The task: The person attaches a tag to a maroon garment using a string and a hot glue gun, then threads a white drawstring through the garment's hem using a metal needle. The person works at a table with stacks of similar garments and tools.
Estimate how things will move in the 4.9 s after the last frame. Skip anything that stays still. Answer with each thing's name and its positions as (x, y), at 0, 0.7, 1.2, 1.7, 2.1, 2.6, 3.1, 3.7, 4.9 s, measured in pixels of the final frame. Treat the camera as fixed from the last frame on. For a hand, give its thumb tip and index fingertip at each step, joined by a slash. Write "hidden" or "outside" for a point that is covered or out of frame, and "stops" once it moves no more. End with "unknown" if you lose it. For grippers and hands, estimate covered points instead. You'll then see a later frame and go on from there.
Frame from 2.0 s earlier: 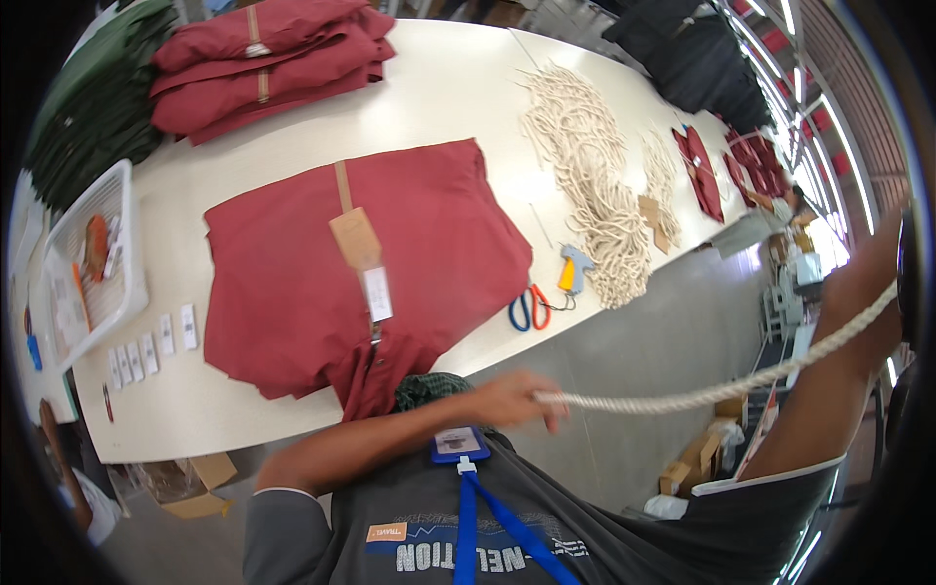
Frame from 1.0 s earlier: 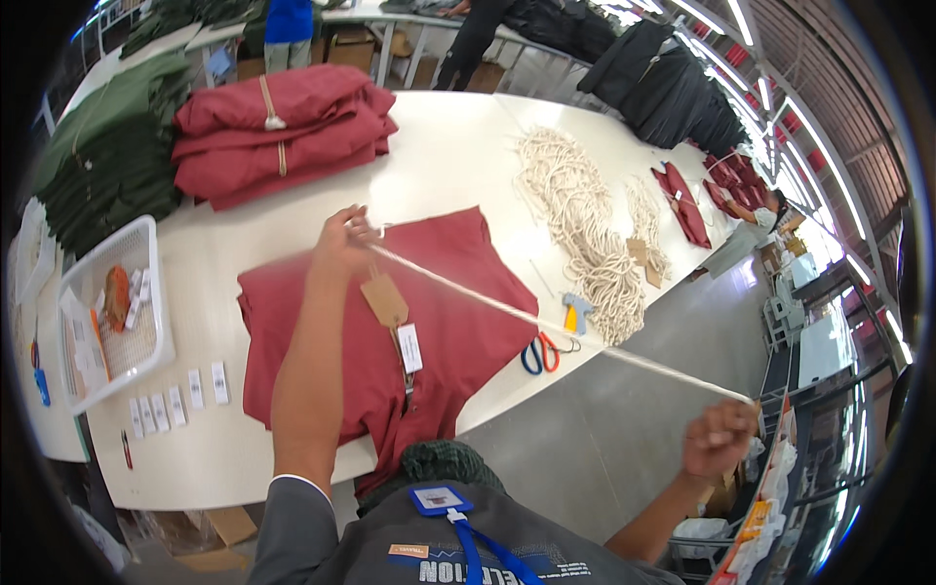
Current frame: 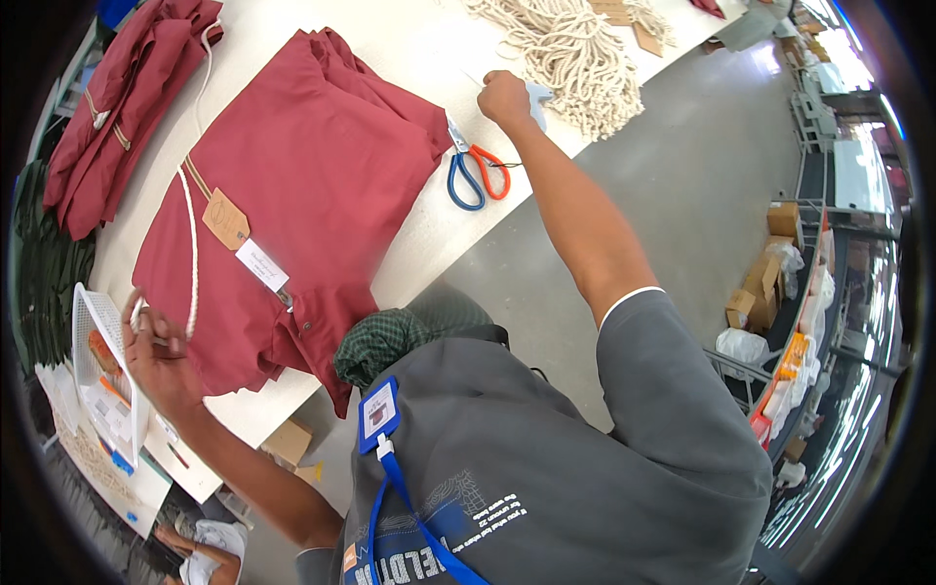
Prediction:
white drawstring cord: (187, 197) (219, 184) (225, 191) (240, 201) (231, 199) (236, 199) (221, 208) (215, 220) (233, 223)
long metal threading needle: (475, 80) (392, 126) (348, 190) (378, 213) (392, 228) (407, 234) (404, 199) (402, 220) (352, 182)
left hand: (139, 313)/(139, 288) (352, 181)/(356, 170) (352, 184)/(358, 172) (355, 192)/(378, 173) (399, 218)/(375, 189) (421, 248)/(386, 224) (343, 238)/(349, 226) (356, 261)/(385, 295) (354, 252)/(351, 238)
right hand: (486, 88)/(486, 89) (423, 177)/(420, 178) (411, 230)/(406, 213) (432, 256)/(424, 243) (480, 222)/(477, 223) (413, 209)/(404, 195) (370, 220)/(352, 201) (372, 254)/(375, 251) (350, 130)/(319, 148)

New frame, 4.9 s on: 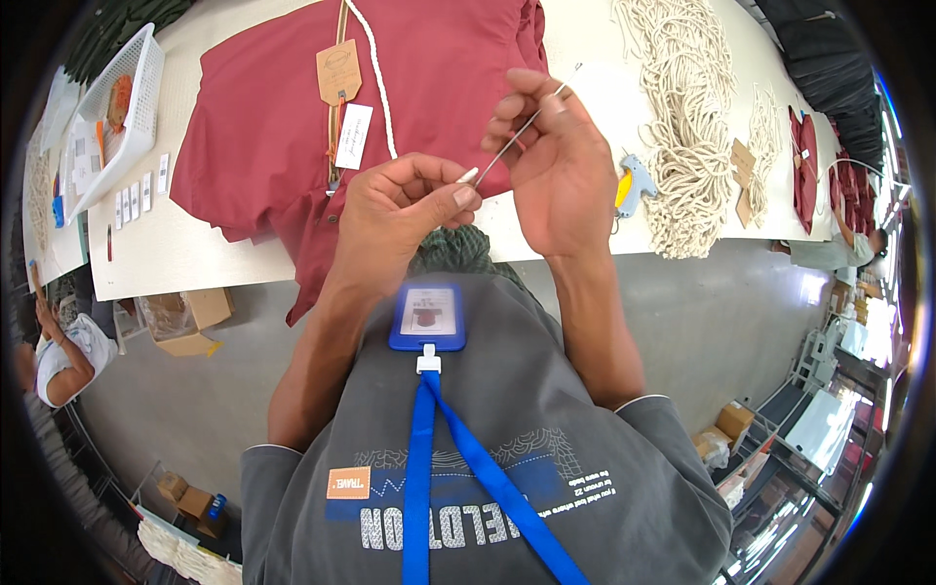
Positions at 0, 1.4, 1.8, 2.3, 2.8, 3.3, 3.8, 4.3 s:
long metal threading needle: (518, 135) (524, 136) (556, 134) (546, 129) (511, 128) (515, 122) (505, 125) (497, 125)
left hand: (463, 189)/(465, 176) (465, 166)/(472, 157) (436, 167)/(447, 156) (428, 159)/(454, 158) (439, 167)/(455, 160) (449, 176)/(460, 172) (444, 185)/(453, 182) (439, 191)/(446, 186)
right hand: (554, 97)/(516, 85) (474, 153)/(472, 169) (555, 122)/(522, 145) (547, 116)/(542, 114) (537, 83)/(532, 96) (526, 87)/(528, 99) (512, 93)/(509, 108) (506, 95)/(501, 111)

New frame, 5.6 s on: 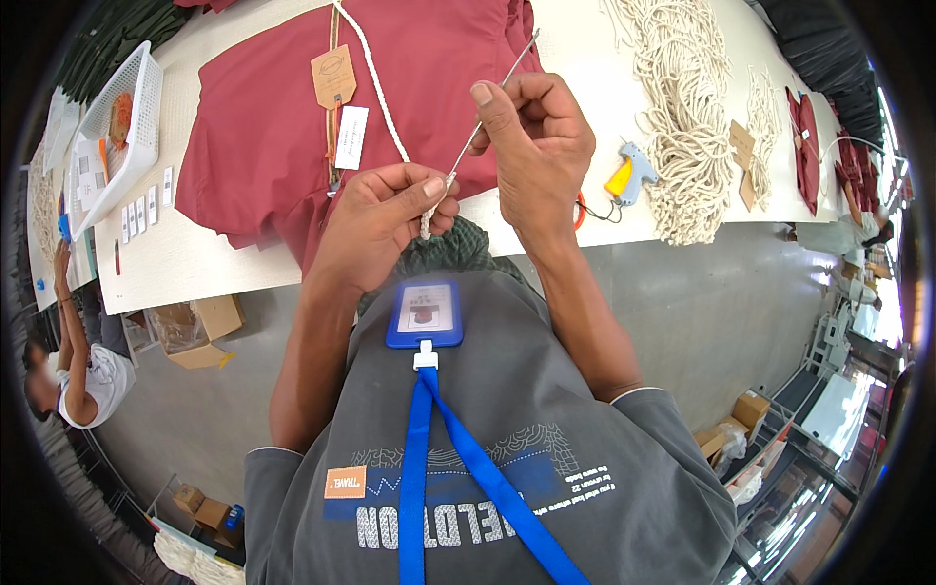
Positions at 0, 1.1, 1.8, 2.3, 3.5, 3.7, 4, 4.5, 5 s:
left hand: (435, 178)/(450, 184) (439, 175)/(451, 183) (422, 157)/(449, 174) (431, 158)/(457, 178) (433, 186)/(453, 216) (430, 183)/(452, 208) (437, 187)/(449, 175) (432, 189)/(451, 185) (440, 216)/(440, 204)
right hand: (480, 84)/(493, 100) (480, 118)/(481, 126) (498, 101)/(490, 108) (490, 101)/(485, 109) (472, 108)/(471, 113) (474, 103)/(474, 111) (479, 101)/(483, 109) (471, 103)/(478, 112) (463, 125)/(469, 125)

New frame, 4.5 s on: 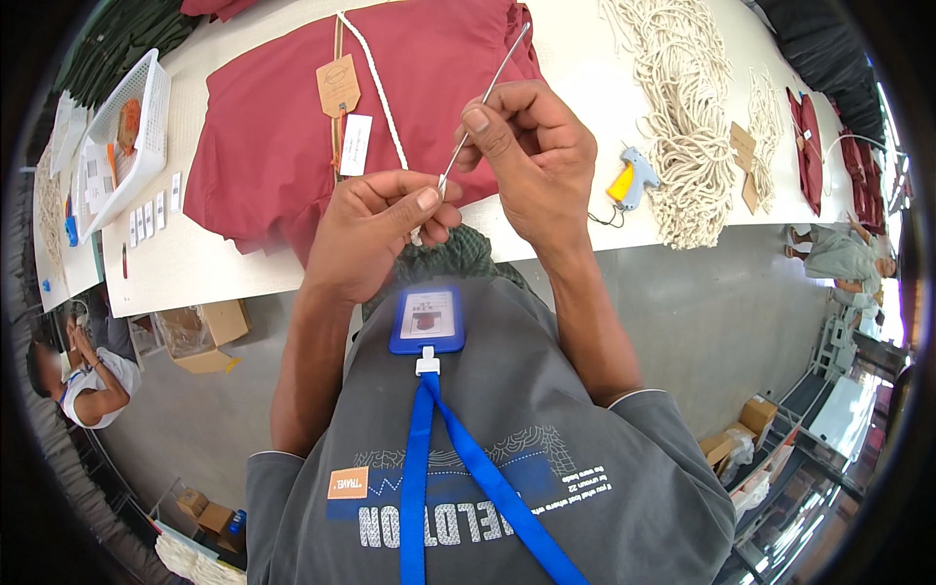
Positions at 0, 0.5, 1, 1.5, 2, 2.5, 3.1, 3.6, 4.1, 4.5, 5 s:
white drawstring cord: (379, 88) (388, 83) (441, 55) (447, 48) (452, 52) (459, 90) (376, 98) (355, 90) (359, 80) (342, 87) (353, 85)
long metal threading needle: (483, 104) (479, 113) (490, 145) (482, 113) (498, 139) (554, 120) (443, 189) (418, 180) (461, 164) (485, 194) (516, 133)
left hand: (433, 193)/(452, 189) (442, 220)/(442, 208) (431, 181)/(436, 184) (423, 190)/(428, 190) (418, 191)/(423, 190) (450, 167)/(458, 176) (398, 200)/(417, 205) (353, 224)/(371, 217) (358, 215)/(364, 210) (358, 197)/(362, 194) (352, 193)/(363, 174)
right hand: (469, 109)/(476, 118) (463, 131)/(468, 131) (462, 149)/(464, 148) (474, 143)/(467, 151) (482, 154)/(473, 156) (489, 195)/(490, 185) (388, 239)/(395, 225) (361, 231)/(360, 222) (387, 222)/(385, 206) (432, 230)/(434, 209) (441, 196)/(440, 180)

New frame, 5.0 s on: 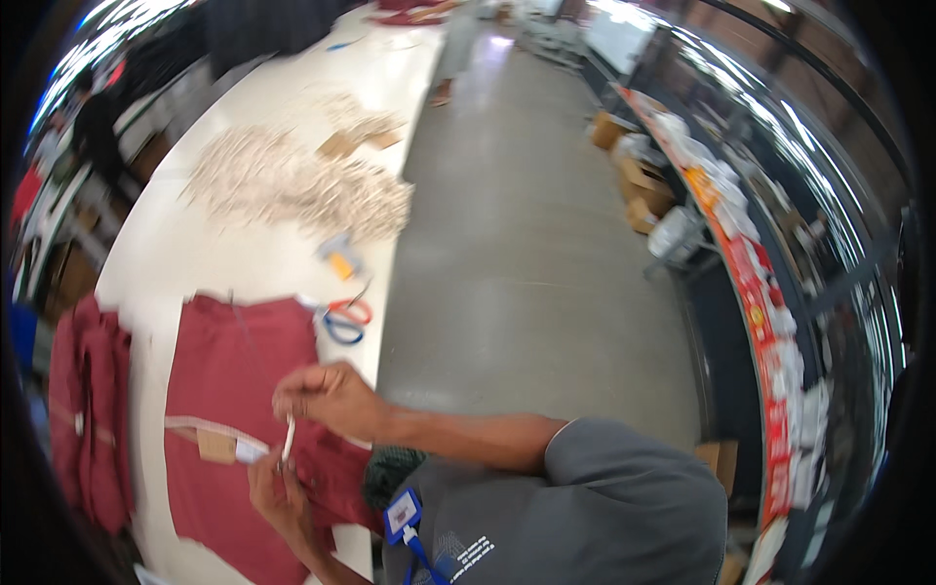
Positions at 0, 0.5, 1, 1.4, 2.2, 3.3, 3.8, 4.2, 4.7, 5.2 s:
white drawstring cord: (214, 427) (203, 392) (229, 416) (227, 420) (237, 426) (230, 425) (233, 428) (227, 416) (227, 416) (237, 430)
long metal threading needle: (256, 351) (250, 415) (311, 442) (309, 455) (321, 460) hidden hidden hidden hidden hidden
maroon hooded garment: (249, 431) (249, 431) (274, 450) (275, 452) (279, 449) (281, 452) (282, 453) (276, 461) stops
left hand: (286, 462)/(275, 451) (328, 501)/(321, 502) (325, 480)/(321, 484) (328, 470)/(329, 468) (332, 463)/(333, 462) (360, 494)/(362, 491) (341, 481)/(344, 480) (347, 488)/(349, 488) stops
right hand: (279, 401)/(273, 399) (231, 377)/(226, 383) (305, 407)/(304, 405) (309, 447)/(301, 448) (321, 457)/(320, 453) (290, 445)/(288, 443) (300, 450)/(297, 449) (279, 429)/(272, 433) (242, 447)/(239, 460) (318, 461)/(305, 474)

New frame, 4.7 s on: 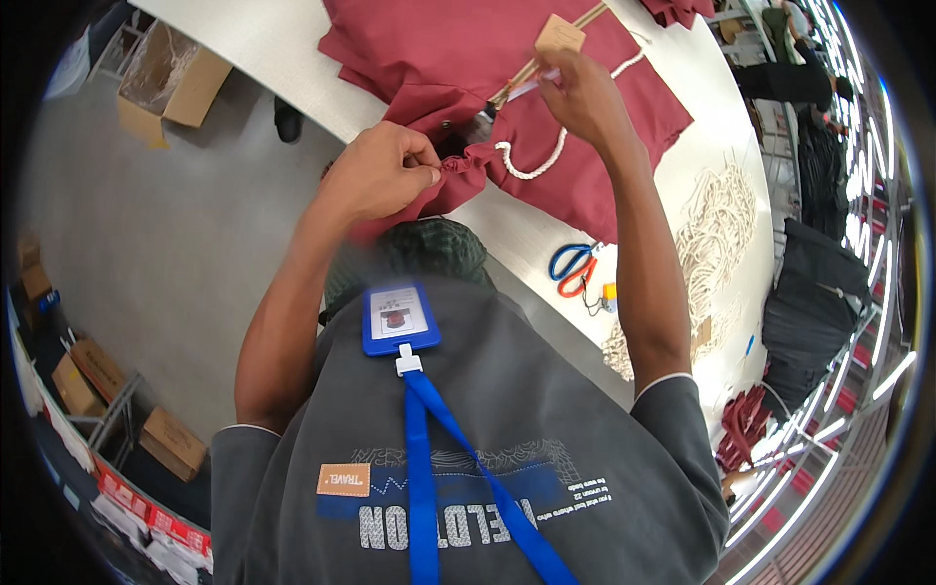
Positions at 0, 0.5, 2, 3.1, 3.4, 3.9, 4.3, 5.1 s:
white drawstring cord: (563, 135) (592, 96) (594, 96) (594, 103) (605, 90) (614, 93) (617, 89) (626, 85)
maroon hooded garment: (505, 95) (507, 100) (511, 106) (515, 94) (517, 80) (534, 72) (541, 66) (549, 70)
left hand: (428, 173)/(423, 176) (418, 168)/(415, 171) (410, 160)/(406, 162) (423, 152)/(419, 153) (412, 142)/(411, 143) (420, 147)/(417, 149) (428, 143)/(421, 140) (421, 112)/(413, 113)
right hand: (552, 75)/(538, 57) (486, 157)/(480, 128) (494, 159)/(496, 145) (454, 159)/(450, 135) (488, 150)/(486, 138) (463, 154)/(465, 140) (473, 149)/(468, 138) (489, 119)/(484, 115)

